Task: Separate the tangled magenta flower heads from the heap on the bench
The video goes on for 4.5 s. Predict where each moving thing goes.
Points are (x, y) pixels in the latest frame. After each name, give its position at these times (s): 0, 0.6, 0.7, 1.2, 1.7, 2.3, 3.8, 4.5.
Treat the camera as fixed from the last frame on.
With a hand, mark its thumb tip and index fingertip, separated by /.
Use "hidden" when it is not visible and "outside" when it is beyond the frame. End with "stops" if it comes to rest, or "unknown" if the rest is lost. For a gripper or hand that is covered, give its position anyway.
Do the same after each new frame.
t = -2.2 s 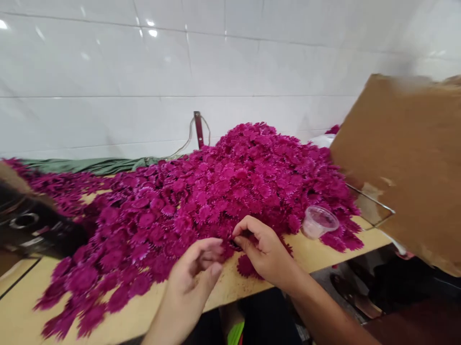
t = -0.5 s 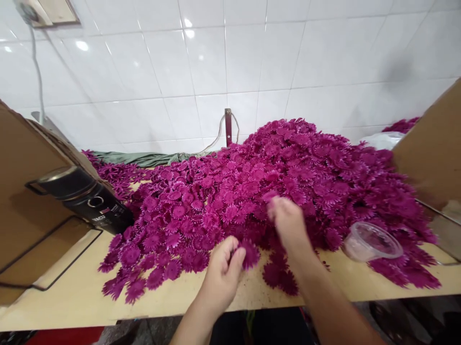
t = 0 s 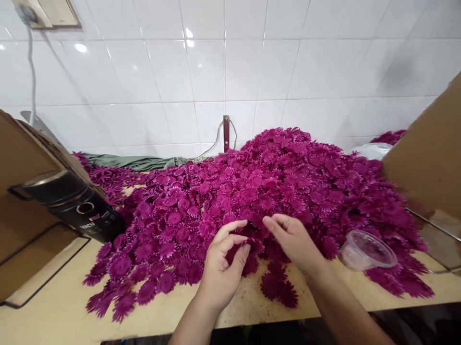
small bunch of magenta flower heads: (243, 245) (223, 233) (236, 234) (246, 239) (253, 226) (251, 226) (259, 239) (242, 245)
left hand: (248, 244)/(254, 248) (222, 233)/(222, 234) (234, 235)/(233, 236) (246, 237)/(249, 237) (253, 228)/(260, 227) (249, 226)/(254, 225) (257, 239)/(254, 247) (241, 234)/(232, 251)
right hand: (263, 218)/(277, 233) (282, 185)/(291, 197) (284, 170)/(295, 176) (278, 173)/(289, 176) (249, 216)/(258, 215) (254, 198)/(261, 194) (266, 209)/(268, 216) (242, 246)/(242, 248)

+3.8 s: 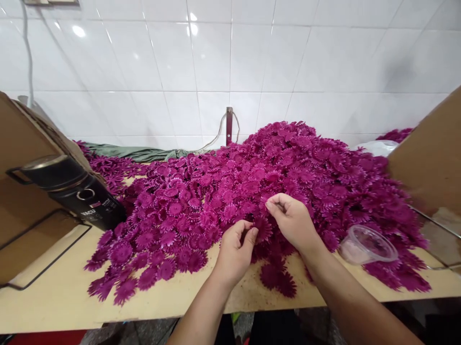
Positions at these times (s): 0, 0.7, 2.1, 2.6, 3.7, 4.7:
small bunch of magenta flower heads: (260, 229) (244, 234) (236, 250) (237, 241) (236, 237) (227, 247)
left hand: (259, 229)/(255, 237) (243, 223)/(232, 240) (233, 239)/(226, 255) (233, 235)/(226, 252) (237, 230)/(232, 241) (226, 244)/(223, 253)
right hand: (268, 200)/(270, 207) (243, 236)/(243, 238) (243, 228)/(246, 238) (236, 232)/(236, 245) (271, 184)/(276, 179) (237, 223)/(240, 230)

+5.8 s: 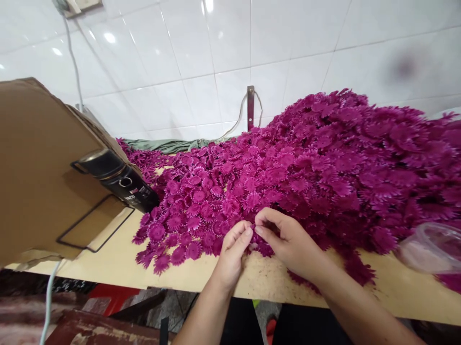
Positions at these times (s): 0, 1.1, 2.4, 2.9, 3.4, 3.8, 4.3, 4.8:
small bunch of magenta flower heads: (258, 236) (265, 236) (257, 218) (272, 226) (265, 236) (249, 234) (254, 229) (267, 228)
left hand: (252, 227)/(253, 238) (266, 228)/(255, 244) (266, 218)/(259, 206) (273, 218)/(269, 225) (265, 216)/(254, 233) (254, 220)/(245, 231) (253, 220)/(251, 229) (270, 225)/(262, 234)
right hand: (259, 228)/(261, 235) (265, 233)/(264, 229) (288, 200)/(290, 200) (279, 229)/(274, 214) (263, 235)/(264, 237) (306, 193)/(310, 196) (297, 198)/(294, 191) (271, 227)/(263, 230)

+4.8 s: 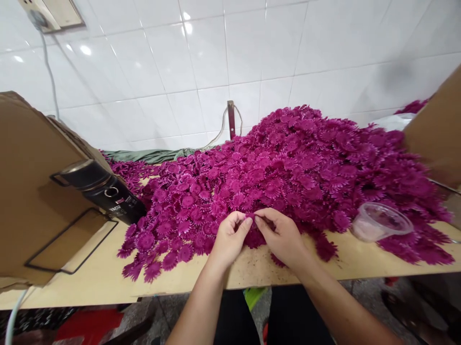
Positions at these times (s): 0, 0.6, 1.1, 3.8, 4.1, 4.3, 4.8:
clear plastic cup: (380, 222) (380, 222) (371, 224) (367, 218) stops
small bunch of magenta flower heads: (251, 220) (252, 204) hidden hidden hidden hidden hidden
small bunch of magenta flower heads: hidden hidden hidden (205, 190) (199, 184) (196, 180) (242, 204)
left hand: (253, 216)/(247, 226) (252, 205)/(249, 210) (257, 204)/(263, 198) (204, 190)/(204, 189) (201, 183)/(197, 186) (197, 178)/(196, 184) (239, 202)/(236, 218)
right hand: (254, 219)/(248, 223) (306, 178)/(300, 173) (370, 232)/(375, 234) unknown

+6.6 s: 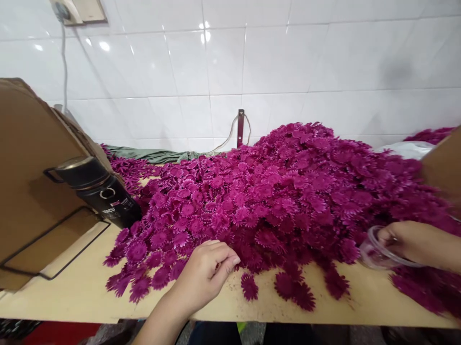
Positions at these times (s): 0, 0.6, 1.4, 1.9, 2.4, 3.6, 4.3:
clear plastic cup: (382, 250) (379, 260) stops
small bunch of magenta flower heads: hidden hidden hidden (264, 223) (265, 217) (258, 214) (245, 229)
left hand: (236, 256)/(232, 274) (386, 281)/(365, 254) (324, 231)/(321, 244) (265, 225)/(263, 230) (262, 218)/(267, 218) (259, 219)/(263, 215) (250, 225)/(243, 239)
right hand: (382, 245)/(388, 255) (377, 256)/(376, 271) (329, 222)/(320, 212) (272, 216)/(270, 227) (266, 212)/(266, 225) (261, 211)/(260, 219) (247, 232)/(241, 226)

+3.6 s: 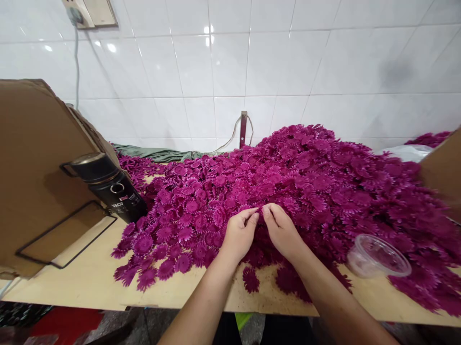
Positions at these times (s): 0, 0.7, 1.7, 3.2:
small bunch of magenta flower heads: (260, 211) (248, 225) (246, 234) (240, 214)
left hand: (261, 215)/(265, 212) (253, 221)/(245, 235) (250, 231)/(249, 234) (234, 205)/(242, 220)
right hand: (264, 208)/(262, 216) (250, 227)/(244, 222) (287, 165)/(288, 155) (237, 221)/(237, 219)

